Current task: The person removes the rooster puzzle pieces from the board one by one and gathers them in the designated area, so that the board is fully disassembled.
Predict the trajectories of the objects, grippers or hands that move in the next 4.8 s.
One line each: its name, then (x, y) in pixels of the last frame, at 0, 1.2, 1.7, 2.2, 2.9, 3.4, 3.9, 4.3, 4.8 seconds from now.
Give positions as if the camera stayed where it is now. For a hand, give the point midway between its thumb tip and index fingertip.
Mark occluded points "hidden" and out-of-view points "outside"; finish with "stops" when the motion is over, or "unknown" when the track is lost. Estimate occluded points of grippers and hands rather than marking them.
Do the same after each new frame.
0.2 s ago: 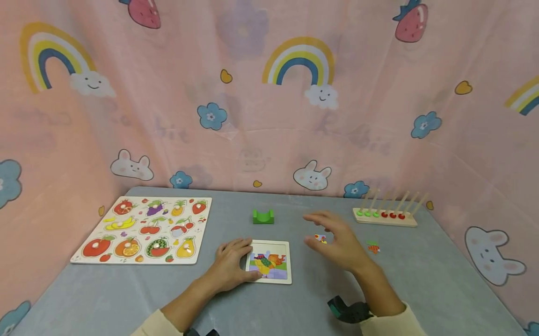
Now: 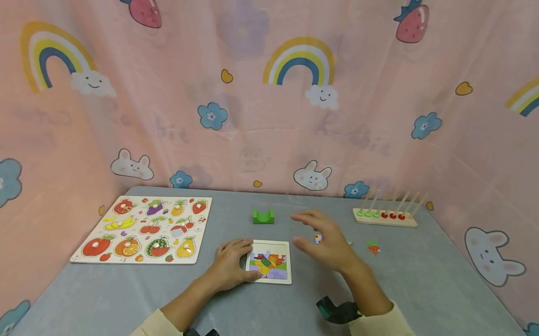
lavender and green puzzle piece: (256, 261) (256, 261) (256, 261) (256, 261) (256, 261) (255, 260) (256, 259) (260, 250) (275, 248)
right hand: (298, 228) (269, 243) (266, 251) (266, 257) (270, 255) (265, 258) (265, 256) (268, 251) (281, 246)

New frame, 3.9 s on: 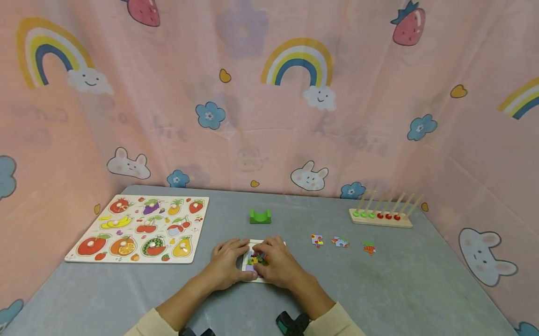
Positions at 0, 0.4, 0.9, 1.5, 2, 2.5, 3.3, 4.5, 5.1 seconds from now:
lavender and green puzzle piece: (253, 259) (257, 250) (272, 248) (293, 245) (315, 243) (322, 246) (322, 255) (321, 260) (321, 262)
right hand: (261, 256) (265, 251) (277, 246) (300, 243) (321, 242) (327, 244) (327, 253) (328, 256) (332, 244)

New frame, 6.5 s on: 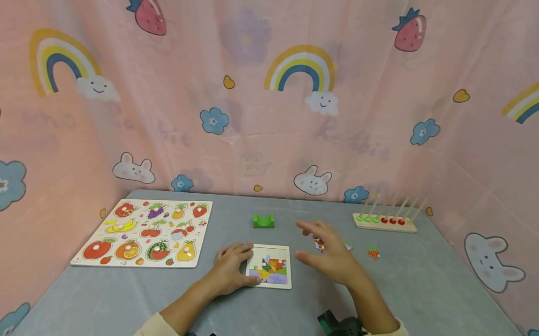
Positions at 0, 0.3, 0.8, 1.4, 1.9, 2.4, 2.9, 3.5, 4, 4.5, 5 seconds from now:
multicolored rooster body puzzle piece: (267, 265) (267, 265) (267, 265) (267, 265) (267, 265) (267, 265) (267, 265) (267, 263) (267, 261) (272, 254) (282, 249)
right hand: (301, 237) (292, 237) (282, 242) (277, 250) (275, 256) (275, 262) (276, 262) (276, 260) (277, 255) (280, 251) (290, 247)

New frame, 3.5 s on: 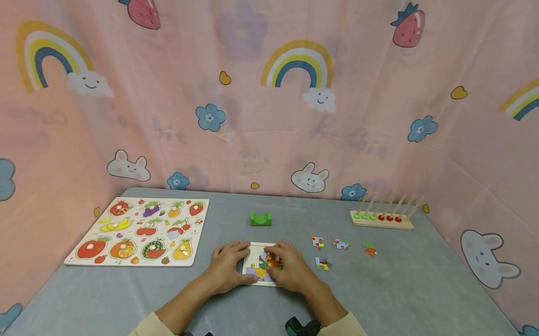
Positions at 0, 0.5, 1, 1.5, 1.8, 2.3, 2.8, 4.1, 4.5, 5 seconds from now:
multicolored rooster body puzzle piece: (264, 261) (264, 259) (269, 252) (279, 248) (286, 248) (305, 250) (322, 250) (351, 259) (347, 265) (347, 266)
right hand: (273, 258) (274, 253) (277, 249) (287, 246) (295, 245) (315, 247) (331, 247) (359, 254) (356, 259) (355, 262)

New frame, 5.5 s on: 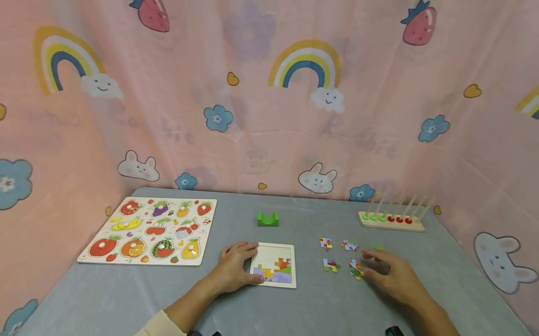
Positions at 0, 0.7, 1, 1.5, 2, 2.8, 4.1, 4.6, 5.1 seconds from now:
orange and green puzzle piece: (283, 264) (283, 264) (283, 264) (283, 264) (283, 264) (283, 264) (282, 264) (283, 260) (286, 254)
right hand: (366, 260) (353, 246) (341, 241) (312, 236) (293, 244) (286, 256) (288, 261) (289, 259) (294, 251)

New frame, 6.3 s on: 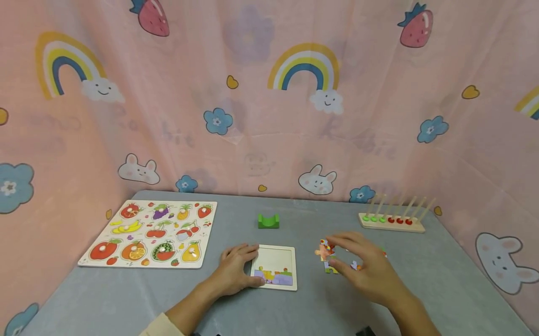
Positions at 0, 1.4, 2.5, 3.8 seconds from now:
orange and green puzzle piece: (324, 250) (378, 259) (386, 268) (385, 273)
right hand: (333, 250) (385, 255) (393, 264) (394, 255)

